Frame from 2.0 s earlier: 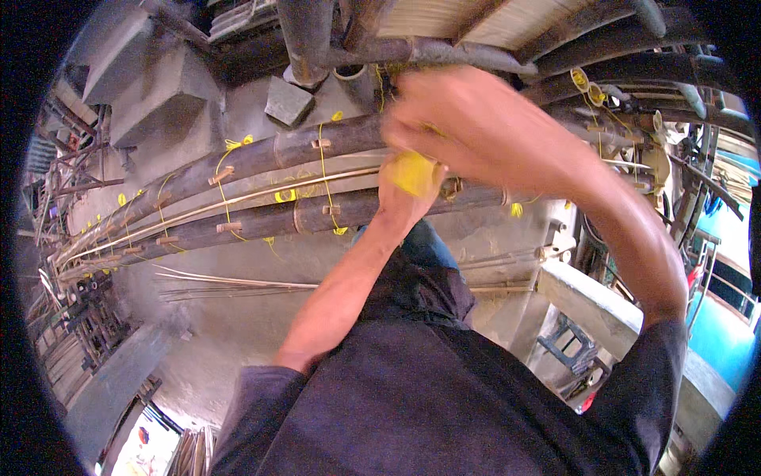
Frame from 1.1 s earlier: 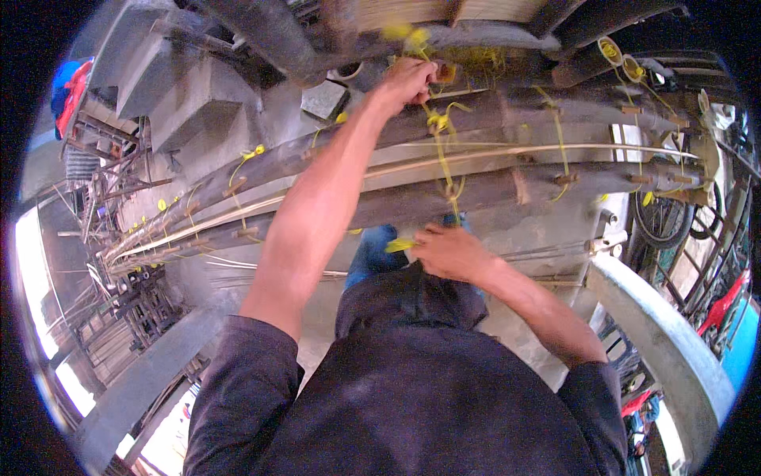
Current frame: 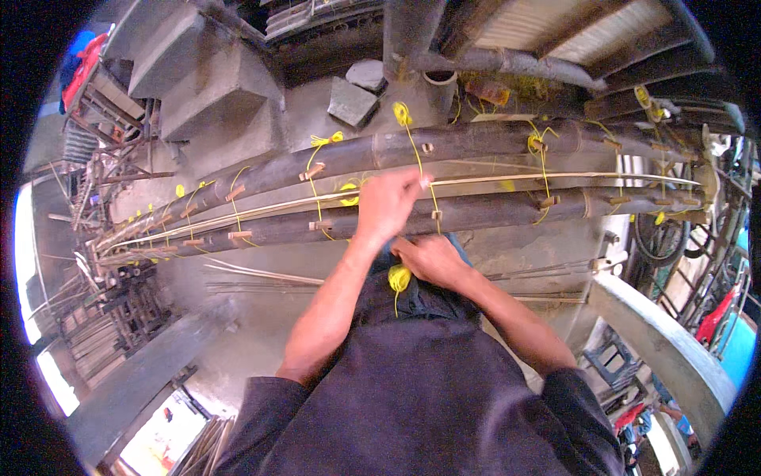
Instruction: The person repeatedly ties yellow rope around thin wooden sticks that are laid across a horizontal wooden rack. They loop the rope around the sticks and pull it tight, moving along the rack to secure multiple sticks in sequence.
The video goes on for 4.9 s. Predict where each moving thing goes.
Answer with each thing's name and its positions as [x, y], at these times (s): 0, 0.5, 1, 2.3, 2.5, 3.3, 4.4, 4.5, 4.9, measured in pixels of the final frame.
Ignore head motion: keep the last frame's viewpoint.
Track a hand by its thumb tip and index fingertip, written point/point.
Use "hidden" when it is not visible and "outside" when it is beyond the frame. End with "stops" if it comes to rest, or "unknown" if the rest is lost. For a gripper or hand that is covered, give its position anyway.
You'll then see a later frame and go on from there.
yellow rope with bundled ends: [316, 196] [316, 196] [260, 192] [271, 219] stops
yellow rope with bundled ends: [237, 212] [237, 212] [237, 212] [213, 226] [182, 227] [238, 218] [229, 217] stops
yellow rope with bundled ends: [190, 224] [190, 224] [190, 224] [190, 224] [190, 224] [190, 224] [183, 231] [192, 233] [207, 224]
left hand: [432, 179]/[426, 184] [357, 86]/[355, 92] [323, 199]/[323, 195] [235, 207]/[244, 201] [251, 218]/[252, 215] [261, 129]/[261, 144] [202, 225]/[204, 225] [199, 233]/[204, 229] [210, 160]/[217, 168]
right hand: [403, 257]/[400, 249] [377, 311]/[374, 253] [225, 179]/[219, 159] [242, 264]/[250, 262] [160, 209]/[162, 199] [261, 278]/[267, 277] [168, 263]/[170, 259] [191, 280]/[195, 276] [223, 280]/[220, 275]

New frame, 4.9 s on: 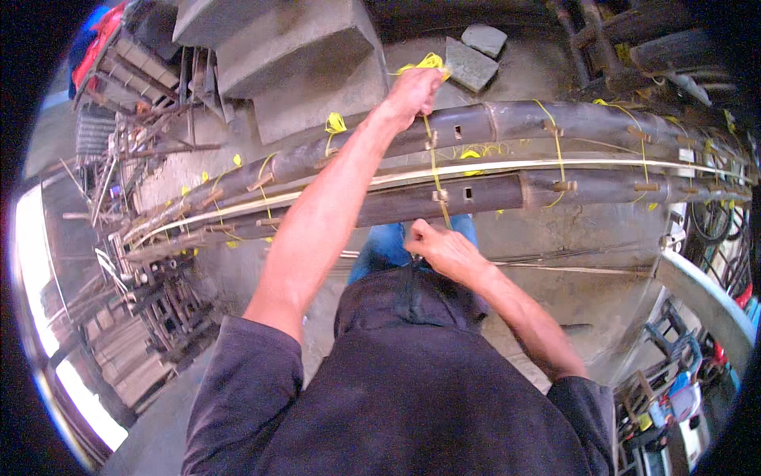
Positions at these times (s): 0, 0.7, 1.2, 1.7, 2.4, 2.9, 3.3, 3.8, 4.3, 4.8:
yellow rope with bundled ends: [329, 145] [323, 181] [343, 191] [323, 185] stops
yellow rope with bundled ends: [265, 199] [265, 199] [265, 199] [265, 199] [275, 179] [265, 193] stops
yellow rope with bundled ends: [219, 214] [219, 214] [219, 214] [219, 214] [219, 214] [219, 214] [219, 214] [208, 217] [234, 188] [227, 212]
left hand: [438, 75]/[441, 89] [353, 183]/[353, 174] [324, 155]/[343, 160] [272, 109]/[283, 113] [293, 193]/[293, 189] [277, 115]/[278, 132] [286, 214]/[291, 202] [211, 210]/[219, 199] [234, 199]/[238, 201] [209, 169]/[225, 175]
right hand: [425, 257]/[417, 250] [233, 159]/[233, 135] [324, 270]/[313, 258] [306, 312]/[315, 269] [264, 129]/[278, 135] [285, 211]/[278, 199] [300, 281]/[301, 271] [184, 242]/[190, 240] [218, 147]/[230, 139] [231, 262]/[239, 260]

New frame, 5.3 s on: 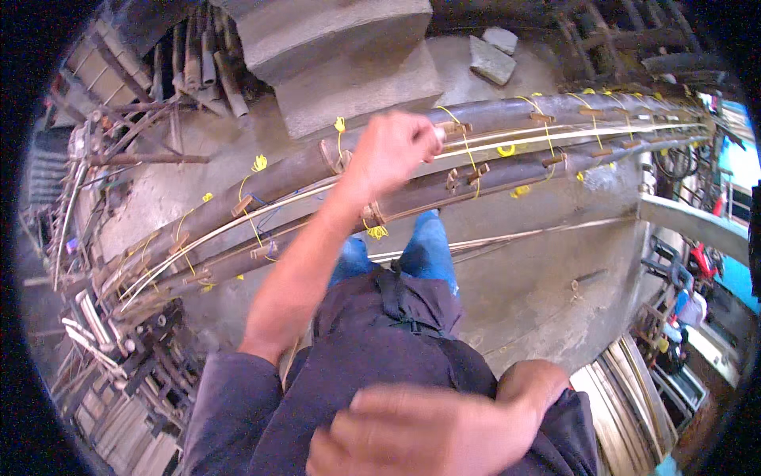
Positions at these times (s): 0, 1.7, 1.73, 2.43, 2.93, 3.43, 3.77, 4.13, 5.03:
yellow rope with bundled ends: [371, 212] [348, 197] [348, 195] [338, 192] stops
yellow rope with bundled ends: [253, 224] [253, 224] [253, 224] [253, 224] [210, 234] [248, 235] [248, 226] [243, 232] [243, 232]
left hand: [438, 135]/[434, 147] [343, 193]/[334, 193] [341, 187]/[337, 190] [223, 130]/[230, 128] [256, 216]/[254, 210] [235, 203]/[245, 208] [238, 138]/[246, 153] [184, 240]/[189, 228] [171, 235]/[182, 244]
right hand: [374, 465]/[337, 446] [347, 287]/[353, 278] [342, 286]/[347, 278] [284, 299]/[287, 279] [169, 194]/[176, 182] [249, 291]/[258, 286] [263, 315]/[245, 299] [206, 311]/[209, 304] [205, 312]/[215, 309]

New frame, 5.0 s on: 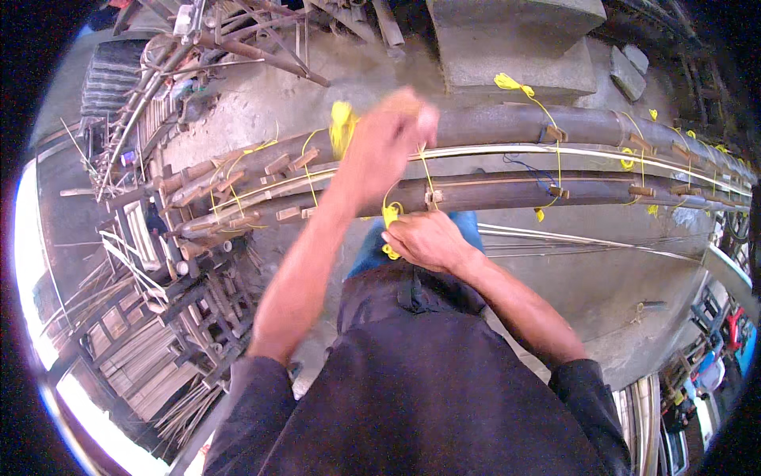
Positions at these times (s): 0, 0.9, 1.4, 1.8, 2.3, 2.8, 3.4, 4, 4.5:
yellow rope with bundled ends: [427, 173] [405, 167] [405, 167] [405, 167] [405, 167] [405, 167] [405, 167] hidden hidden
yellow rope with bundled ends: [312, 182] [259, 184] [292, 162] [303, 157] [298, 136] [304, 195] [308, 186] stops
yellow rope with bundled ends: [237, 199] [237, 199] [237, 199] [237, 199] [237, 199] [237, 199] [237, 199] [253, 177] [247, 198]
left hand: [427, 118]/[420, 138] [320, 169]/[323, 165] [316, 173]/[317, 169] [315, 171]/[317, 166] [321, 170]/[321, 165] [316, 179]/[319, 174] [269, 96]/[276, 93] [262, 192]/[265, 190] [226, 166]/[237, 162]
right hand: [388, 241]/[399, 239] [238, 140]/[248, 127] [295, 130]/[318, 128] [305, 120]/[335, 106] [284, 79]/[288, 92] [303, 266]/[316, 265] [287, 268]/[294, 234] [218, 125]/[236, 125] [260, 249]/[267, 249]

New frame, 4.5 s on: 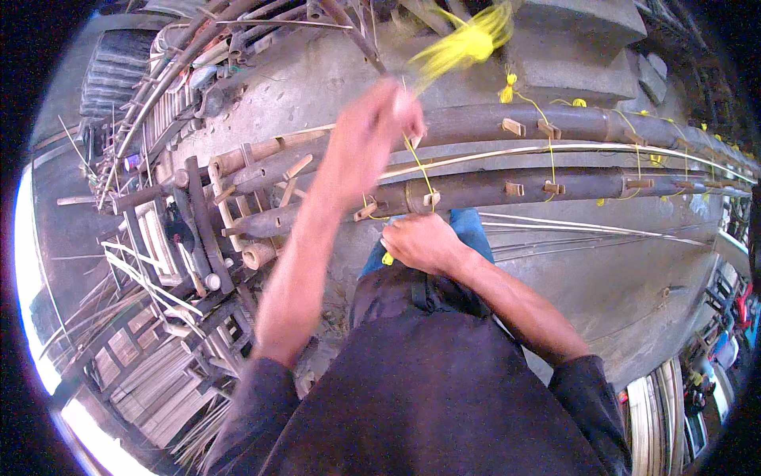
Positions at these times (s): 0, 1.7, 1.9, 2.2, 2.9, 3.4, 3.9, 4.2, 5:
yellow rope with bundled ends: [420, 167] hidden hidden [379, 170] [379, 170] hidden hidden hidden hidden
yellow rope with bundled ends: [366, 209] [374, 147] [326, 150] [362, 183] [368, 172] hidden hidden hidden hidden
long thin dark bamboo strip: hidden hidden hidden hidden hidden [562, 239] [562, 239] [576, 232] [707, 286]
left hand: [412, 112]/[421, 112] [372, 176]/[370, 174] [360, 181]/[360, 177] [339, 110]/[358, 121] [315, 92]/[321, 86] [388, 119]/[391, 123] [677, 192]/[676, 179] [652, 199]/[652, 188] [574, 268]/[572, 258]
right hand: [397, 245]/[405, 244] [376, 66]/[379, 78] [304, 168]/[324, 180] [348, 254]/[359, 254] [388, 173]/[394, 170] [547, 290]/[563, 284] [559, 245]/[556, 245] [583, 225]/[581, 227] [712, 290]/[710, 287]

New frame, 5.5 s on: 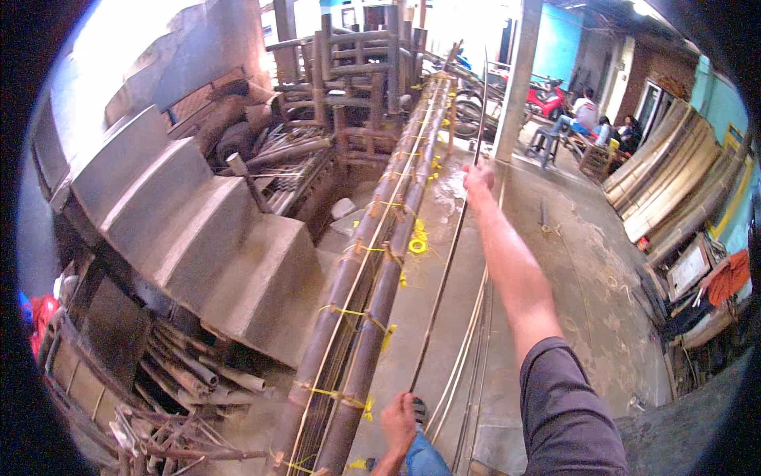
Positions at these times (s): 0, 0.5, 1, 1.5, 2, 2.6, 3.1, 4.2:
long thin dark bamboo strip: [473, 181] [385, 235] [403, 163] [403, 163] [403, 163] [403, 163] [403, 163] [406, 139]
left hand: [409, 397]/[413, 398] [319, 467]/[315, 457] [268, 463]/[266, 459] [425, 232]/[421, 226] [453, 138]/[454, 138] [460, 104]/[462, 103] [432, 82]/[432, 83] [434, 82]/[430, 84]
right hand: [470, 165]/[467, 163] [384, 227]/[380, 227] [479, 432]/[481, 436] [464, 278]/[465, 279] [496, 284]/[499, 286] [482, 197]/[483, 203] [474, 130]/[472, 131] [434, 72]/[431, 73]

